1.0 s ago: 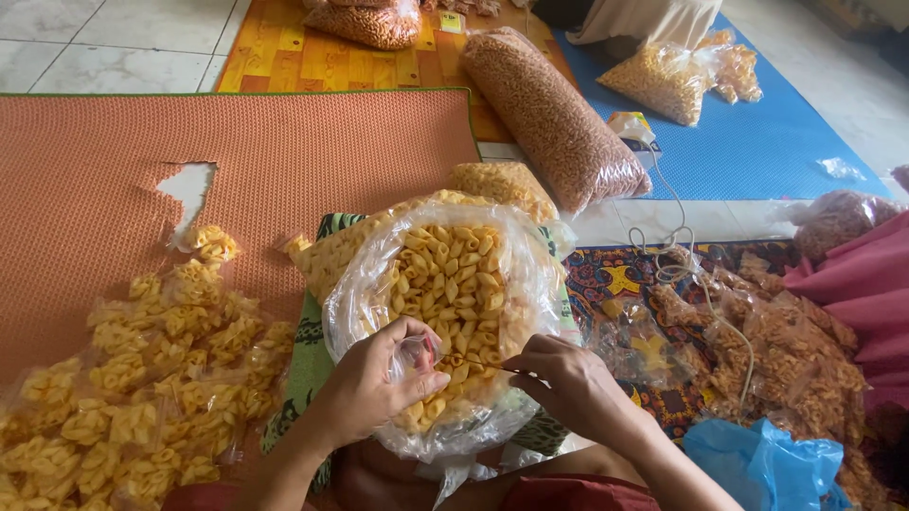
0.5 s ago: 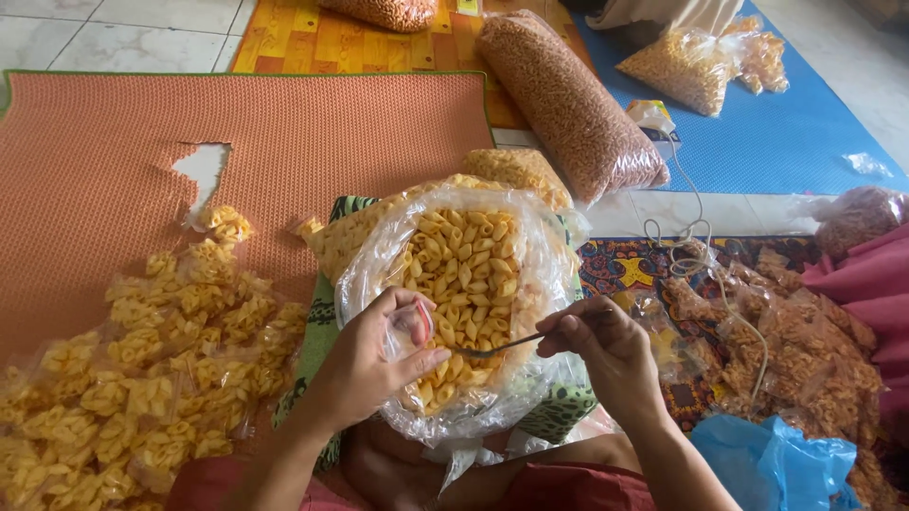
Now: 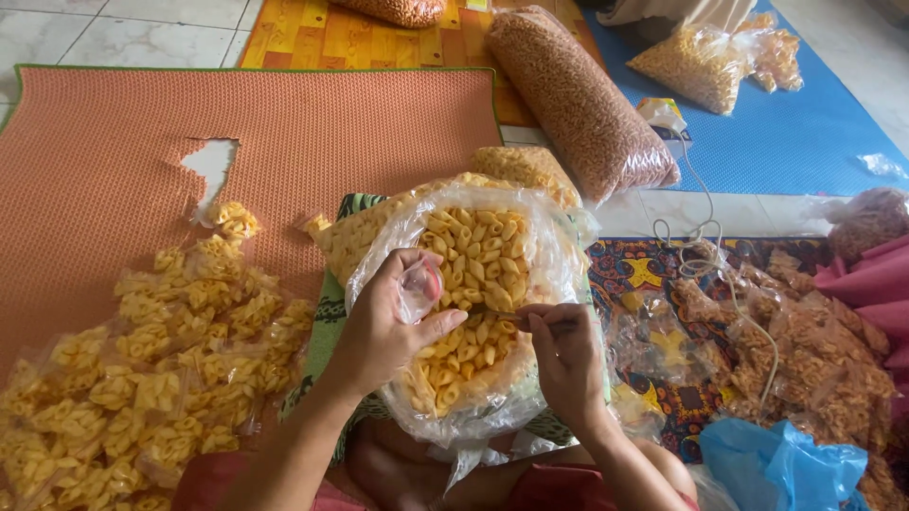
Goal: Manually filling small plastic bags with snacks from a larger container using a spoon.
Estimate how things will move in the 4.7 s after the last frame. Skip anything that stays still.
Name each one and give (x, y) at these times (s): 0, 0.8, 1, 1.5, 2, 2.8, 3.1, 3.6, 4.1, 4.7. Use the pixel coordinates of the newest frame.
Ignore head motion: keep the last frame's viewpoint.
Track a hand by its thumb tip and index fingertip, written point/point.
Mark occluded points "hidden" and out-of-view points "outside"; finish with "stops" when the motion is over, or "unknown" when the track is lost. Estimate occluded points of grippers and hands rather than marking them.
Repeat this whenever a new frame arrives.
metal spoon: (514, 318) (562, 309) (540, 295) (488, 254) (509, 237) (475, 276) (552, 294) (478, 333) (556, 289) (547, 260)
small clear plastic bag: (419, 288) (442, 295) (454, 300) (446, 290) (446, 283) (453, 295) (430, 285) (416, 282) (431, 282) (449, 285)
left hand: (454, 314)/(442, 268) (468, 313)/(447, 272) (477, 321)/(457, 279) (471, 306)/(454, 268) (476, 294)/(461, 260) (481, 303)/(470, 261) (459, 295)/(445, 270) (445, 289)/(431, 254) (460, 300)/(436, 250) (483, 304)/(466, 263)
right hand: (533, 327)/(544, 323) (623, 318)/(639, 312) (586, 285)/(601, 281) (506, 223)/(514, 207) (530, 191)/(533, 179) (495, 248)/(501, 236) (573, 283)/(583, 264) (502, 353)/(513, 353) (614, 305)/(636, 307) (604, 300)/(629, 285)

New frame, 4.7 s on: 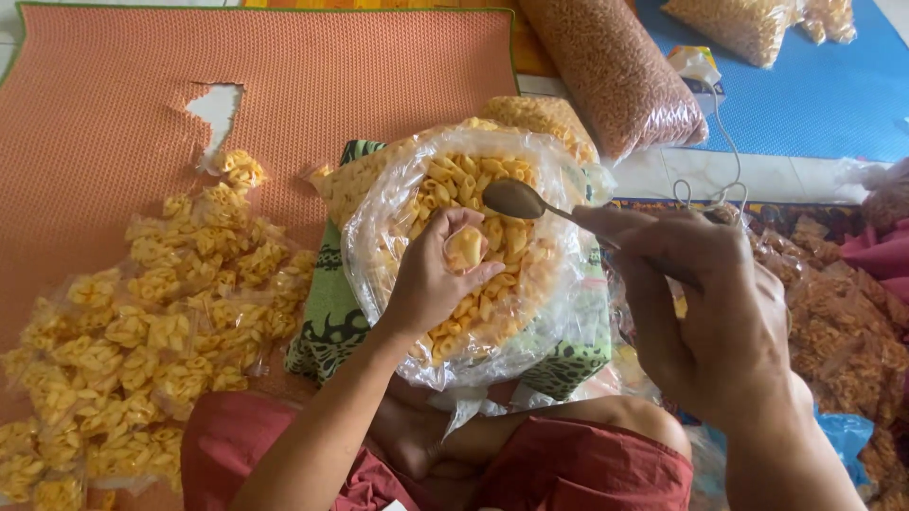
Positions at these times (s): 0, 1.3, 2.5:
metal spoon: (565, 216) (495, 347) (532, 293)
small clear plastic bag: (463, 248) (417, 243) (420, 253)
left hand: (497, 268)/(481, 227) (450, 260)/(437, 217) (448, 271)/(433, 226)
right hand: (622, 259)/(651, 242) (522, 337)/(529, 327) (563, 315)/(584, 315)

